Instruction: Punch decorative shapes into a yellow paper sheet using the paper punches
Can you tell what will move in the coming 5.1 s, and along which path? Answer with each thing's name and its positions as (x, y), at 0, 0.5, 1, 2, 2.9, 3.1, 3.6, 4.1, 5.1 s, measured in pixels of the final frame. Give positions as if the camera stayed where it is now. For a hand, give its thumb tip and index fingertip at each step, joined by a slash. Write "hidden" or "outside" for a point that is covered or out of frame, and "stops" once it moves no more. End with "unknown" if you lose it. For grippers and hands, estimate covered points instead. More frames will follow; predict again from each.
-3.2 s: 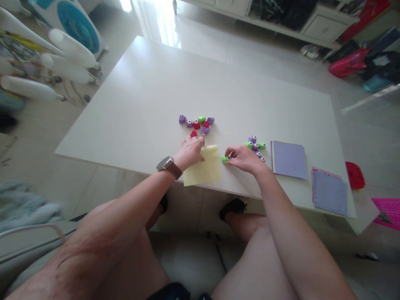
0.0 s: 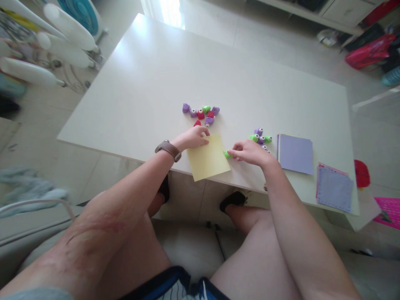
green paper punch: (227, 154) (226, 155) (225, 155) (226, 156) (224, 155) (225, 155) (232, 154) (237, 151) (239, 150)
left hand: (207, 143)/(210, 139) (207, 143)/(211, 139) (207, 143)/(210, 139) (207, 143)/(211, 138) (208, 143)/(211, 138) (208, 143)/(210, 138) (207, 144)/(210, 138) (207, 143)/(209, 138) (210, 148)/(218, 140)
right hand: (228, 152)/(232, 157) (225, 154)/(231, 157) (225, 155)/(231, 157) (225, 155)/(231, 158) (224, 155)/(227, 153) (223, 155)/(228, 154) (232, 153)/(236, 152) (236, 152)/(237, 150) (243, 149)/(237, 149)

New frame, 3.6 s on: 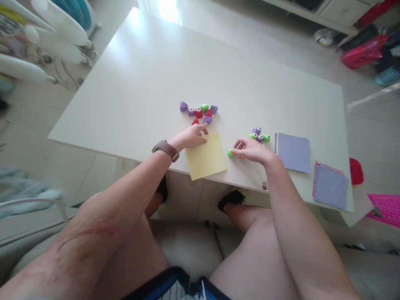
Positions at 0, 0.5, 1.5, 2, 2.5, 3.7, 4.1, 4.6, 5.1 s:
green paper punch: (231, 153) (235, 150) stops
left hand: (206, 143)/(208, 138) (206, 142)/(207, 137) (208, 147)/(216, 139) (207, 149)/(215, 139) (206, 149)/(216, 139) (207, 149)/(216, 139) (207, 149)/(217, 139) (208, 149)/(216, 139) (207, 137)/(215, 136)
right hand: (231, 152)/(235, 151) (234, 151)/(235, 150) (241, 148)/(235, 149) (237, 154)/(231, 156) (240, 143)/(232, 137) (239, 146)/(230, 140) (237, 142)/(230, 133) (238, 141)/(234, 126) (237, 139)/(234, 124)

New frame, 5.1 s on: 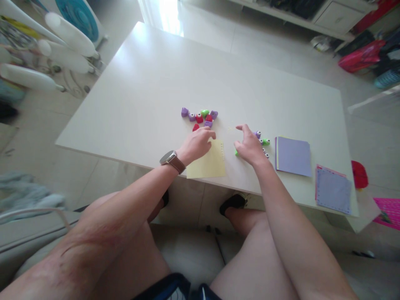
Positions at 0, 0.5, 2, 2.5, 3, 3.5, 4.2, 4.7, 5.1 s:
red paper punch: (196, 127) (199, 131) (226, 139) (221, 134) (213, 129) stops
purple paper punch: (208, 124) (208, 124) (208, 124) (208, 127) (203, 133) (218, 134) (220, 136) (231, 136) (233, 141)
left hand: (208, 142)/(215, 140) (195, 135)/(203, 134) (204, 140)/(213, 128) (202, 140)/(213, 127) (202, 136)/(207, 133) (219, 131)/(217, 129) (218, 134)/(219, 132) (207, 149)/(209, 137) (204, 152)/(204, 140)
right hand: (237, 143)/(234, 128) (238, 143)/(233, 131) (226, 142)/(224, 140) (222, 138)/(219, 135) (220, 134)/(218, 128) (220, 138)/(221, 132) (218, 140)/(217, 135) (228, 139)/(231, 132) (231, 144)/(231, 142)

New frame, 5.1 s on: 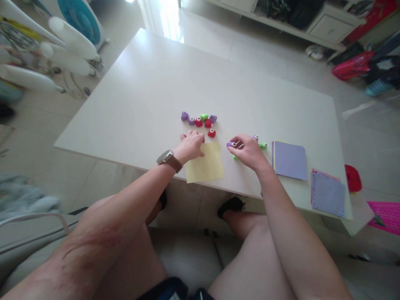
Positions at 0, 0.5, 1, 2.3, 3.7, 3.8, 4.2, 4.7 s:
purple paper punch: (231, 145) (226, 154) stops
left hand: (203, 155)/(203, 144) (200, 144)/(204, 143) stops
right hand: (229, 148)/(229, 146) (225, 156)/(225, 155) (229, 153)/(229, 154) (225, 155)/(226, 155) stops

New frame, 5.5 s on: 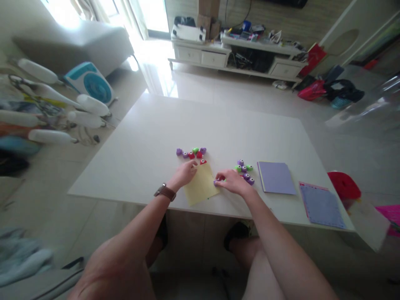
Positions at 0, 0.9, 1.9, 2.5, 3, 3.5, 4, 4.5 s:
left hand: (195, 170)/(198, 168) (205, 187)/(210, 185) (210, 204)/(208, 187) (210, 211)/(211, 191) stops
right hand: (216, 182)/(216, 183) (224, 187)/(221, 186) (222, 185)/(221, 183) (218, 185)/(215, 179) (219, 179)/(217, 179) (220, 181)/(219, 180) (220, 182)/(219, 181) (217, 180)/(217, 180)

